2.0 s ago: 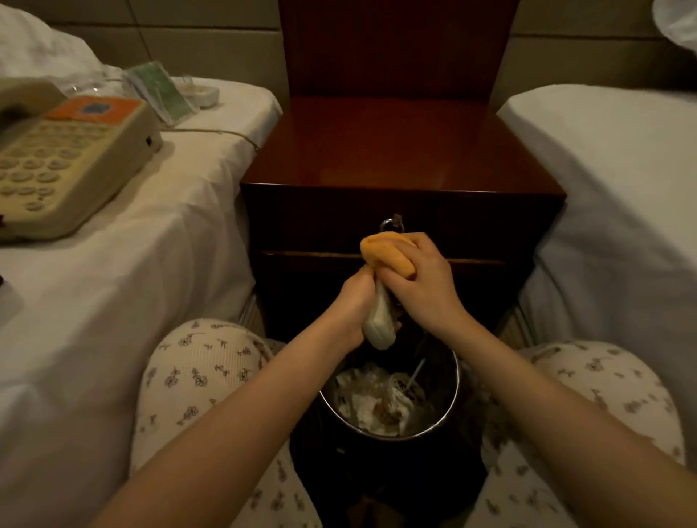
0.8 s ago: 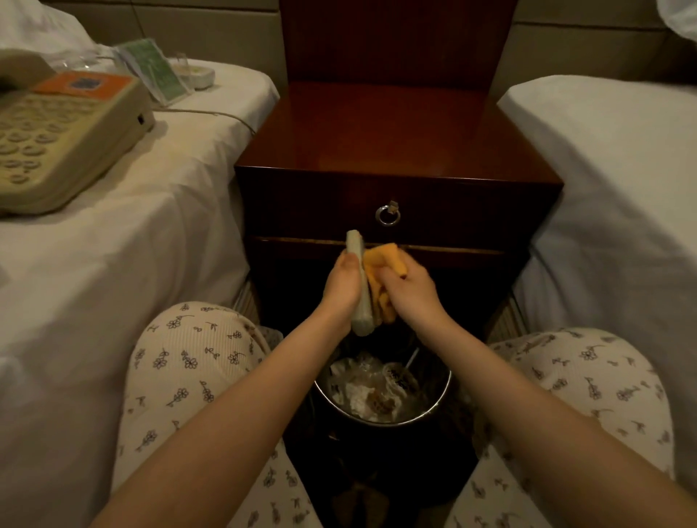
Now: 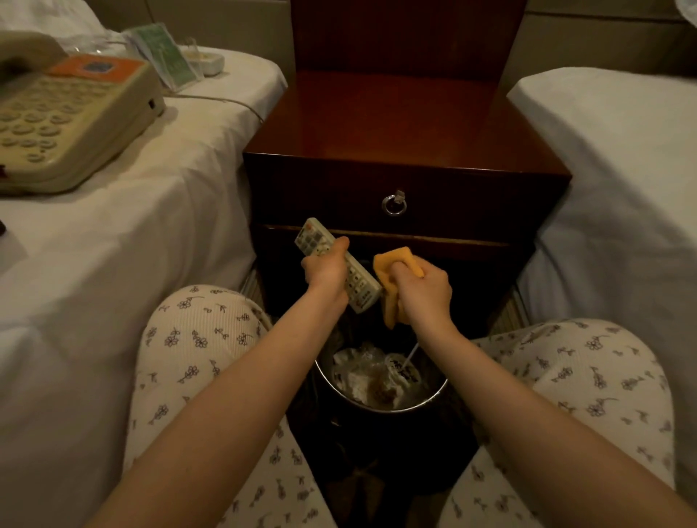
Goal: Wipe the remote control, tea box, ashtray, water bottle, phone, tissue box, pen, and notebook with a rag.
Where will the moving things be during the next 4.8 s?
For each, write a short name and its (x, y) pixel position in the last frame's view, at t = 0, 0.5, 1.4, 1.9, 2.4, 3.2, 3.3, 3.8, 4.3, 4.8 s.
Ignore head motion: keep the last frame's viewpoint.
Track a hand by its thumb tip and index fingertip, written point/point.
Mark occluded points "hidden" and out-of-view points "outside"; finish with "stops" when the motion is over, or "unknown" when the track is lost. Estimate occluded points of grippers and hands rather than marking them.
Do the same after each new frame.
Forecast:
orange rag: (394, 272) (365, 280) (402, 275) (408, 257) (394, 276) (402, 273) (413, 260) (416, 253) (420, 233) (384, 281)
grey TV remote control: (338, 265) (316, 257) (365, 258) (384, 312) (363, 290) (358, 254) (357, 260) (380, 275) (392, 284) (359, 263)
left hand: (347, 238)/(326, 253) (332, 244)/(304, 263) (361, 227)/(366, 244) (403, 332)/(397, 300) (391, 288)/(366, 277) (380, 247)/(365, 235) (389, 254)/(376, 259) (407, 280)/(396, 260) (383, 251)/(411, 274) (341, 231)/(363, 243)
right hand: (395, 263)/(386, 277) (356, 296)/(349, 273) (399, 265)/(393, 263) (407, 261)/(400, 254) (397, 276)/(395, 278) (405, 269)/(393, 255) (415, 258)/(404, 242) (410, 260)/(400, 242) (411, 240)/(404, 214) (383, 287)/(366, 257)

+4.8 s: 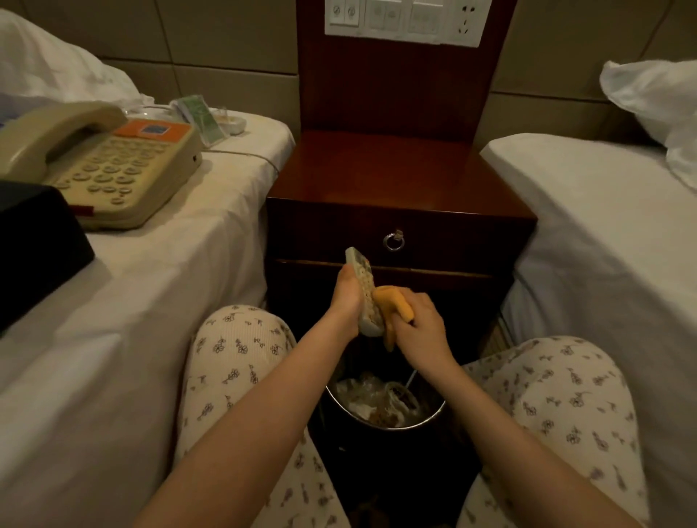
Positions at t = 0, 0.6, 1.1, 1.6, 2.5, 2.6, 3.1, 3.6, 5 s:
orange rag: (391, 305) (363, 224) (313, 112) (271, 80) (257, 80) (270, 88) (268, 126) (291, 97) (394, 263)
grey TV remote control: (365, 292) (336, 206) (286, 113) (243, 85) (230, 116) stops
white air-conditioner remote: (227, 124) (227, 124) (227, 124) (227, 124) (227, 124) (227, 124) (221, 114) (247, 48) (380, 305)
left hand: (350, 263)/(367, 275) (313, 181)/(315, 183) (261, 80)/(267, 88) (215, 72)/(227, 75) (187, 89)/(178, 92) (183, 92)/(171, 92) (187, 88)/(189, 103) (230, 1)/(223, 11) (379, 264)/(403, 284)
right hand: (390, 310)/(376, 284) (354, 237)/(343, 209) (289, 106)/(297, 93) (259, 103)/(258, 74) (252, 82)/(248, 76) (268, 78)/(265, 81) (269, 117)/(273, 114) (302, 87)/(298, 83) (389, 269)/(384, 256)

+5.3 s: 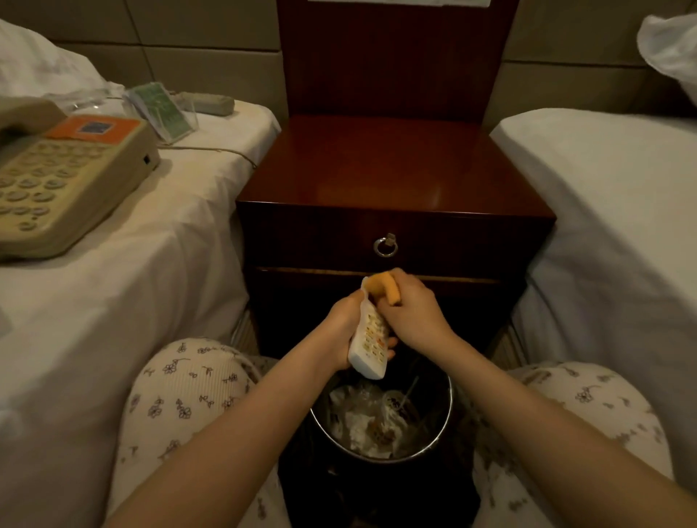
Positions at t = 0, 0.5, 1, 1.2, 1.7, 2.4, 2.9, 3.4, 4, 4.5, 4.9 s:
orange rag: (382, 286) (387, 272) (379, 291) (377, 298) (370, 315) (385, 311) (376, 309) (409, 278) (444, 276) (421, 257) (382, 297)
white air-conditioner remote: (370, 331) (378, 337) (366, 322) (364, 325) (342, 313) (327, 308) (334, 298) (382, 316) (387, 313) (383, 313) (369, 307)
left hand: (365, 289)/(392, 315) (370, 292)/(384, 316) (350, 286)/(370, 300) (349, 289)/(371, 302) (319, 275)/(321, 290) (301, 288)/(313, 300) (315, 293)/(339, 285) (384, 273)/(402, 310) (393, 276)/(411, 310) (382, 272)/(405, 307) (356, 272)/(387, 295)
right hand: (376, 295)/(371, 283) (382, 280)/(379, 269) (377, 299)/(374, 296) (374, 309)/(369, 304) (363, 326)/(361, 321) (373, 322)/(371, 302) (367, 324)/(367, 299) (399, 285)/(395, 272) (444, 265)/(436, 257) (411, 260)/(415, 242) (370, 299)/(369, 284)

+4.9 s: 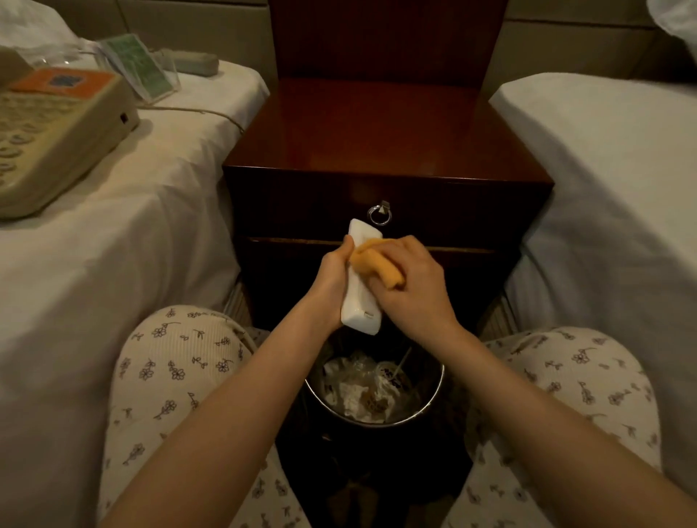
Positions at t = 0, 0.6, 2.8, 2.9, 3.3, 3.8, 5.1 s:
orange rag: (376, 265) (373, 272) (263, 99) (253, 79) (228, 52) (208, 82) (361, 132)
white air-conditioner remote: (363, 277) (350, 280) (206, 32) (192, 13) outside (171, 69) (158, 69)
clear tea box with green tea packets: (141, 69) (141, 69) (141, 69) (141, 69) (141, 69) (141, 69) (300, 88)
left hand: (349, 240)/(381, 263) (330, 245)/(360, 259) unknown
right hand: (363, 266)/(362, 251) (368, 283)/(350, 270) (252, 48)/(256, 68) (238, 29)/(245, 50) (206, 5)/(227, 29) (200, 60)/(204, 57) (356, 102)/(364, 104)

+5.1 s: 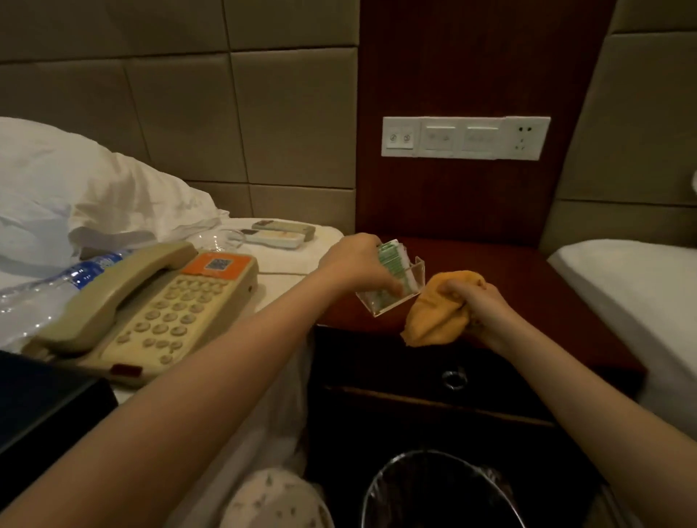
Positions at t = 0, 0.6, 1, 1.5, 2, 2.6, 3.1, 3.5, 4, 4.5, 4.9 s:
orange rag: (440, 308) (494, 414) (487, 420) (488, 416) (481, 406) (475, 404) (504, 402) (490, 416) (484, 391) (480, 383) (485, 404)
clear tea box with green tea packets: (392, 278) (458, 432) (441, 420) (452, 445) (445, 415) (439, 413) (464, 416) (452, 415) (466, 440) (465, 440) (429, 394)
left hand: (406, 288)/(386, 260) (474, 456)/(456, 399) (455, 437)/(435, 391) (485, 473)/(465, 438) (465, 454)/(420, 386) (460, 445)/(411, 386) (473, 438)/(422, 386) (452, 431)/(427, 395) (473, 490)/(455, 398) (474, 483)/(443, 393) (457, 439)/(402, 368)
right hand: (436, 285)/(442, 285) (478, 395)/(475, 402) (478, 395)/(477, 396) (462, 401)/(461, 396) (465, 393)/(458, 386) (464, 391)/(459, 383) (480, 393)/(465, 384) (473, 387)/(458, 388) (465, 387)/(450, 393) (476, 375)/(470, 375) (477, 380)/(473, 374)

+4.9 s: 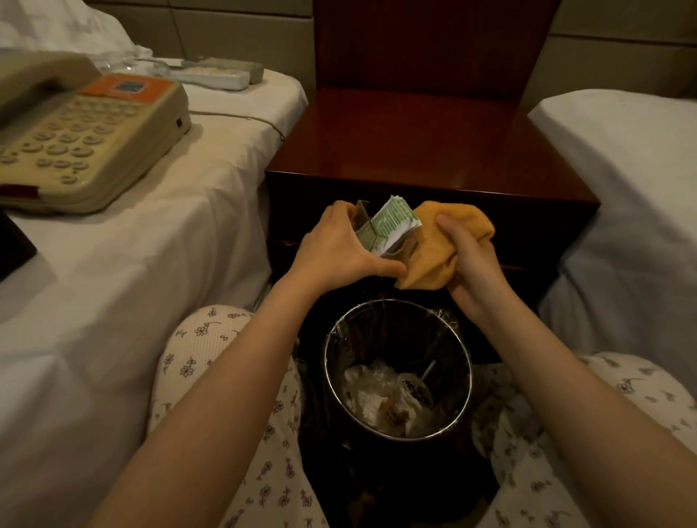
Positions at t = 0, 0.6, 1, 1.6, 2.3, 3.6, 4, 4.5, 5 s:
orange rag: (441, 243) (399, 292) (438, 260) (445, 259) (404, 188) (296, 66) (262, 65) (239, 94) (248, 94)
clear tea box with green tea packets: (387, 231) (411, 234) (420, 245) (409, 248) (361, 169) (217, 35) (189, 35) (186, 78) (186, 78)
left hand: (411, 268)/(361, 213) (439, 271)/(404, 197) (444, 287)/(423, 207) (421, 285)/(399, 199) (373, 216)/(359, 125) (228, 40)/(190, 42) (207, 27)/(171, 36) (170, 26)/(155, 40) (120, 52)/(123, 43)
right hand: (436, 218)/(433, 217) (413, 252)/(389, 257) (441, 233)/(413, 229) (430, 234)/(411, 233) (385, 154)/(375, 162) (284, 33)/(293, 57) (253, 39)/(264, 46) (230, 66)/(245, 78) (239, 67)/(254, 76)

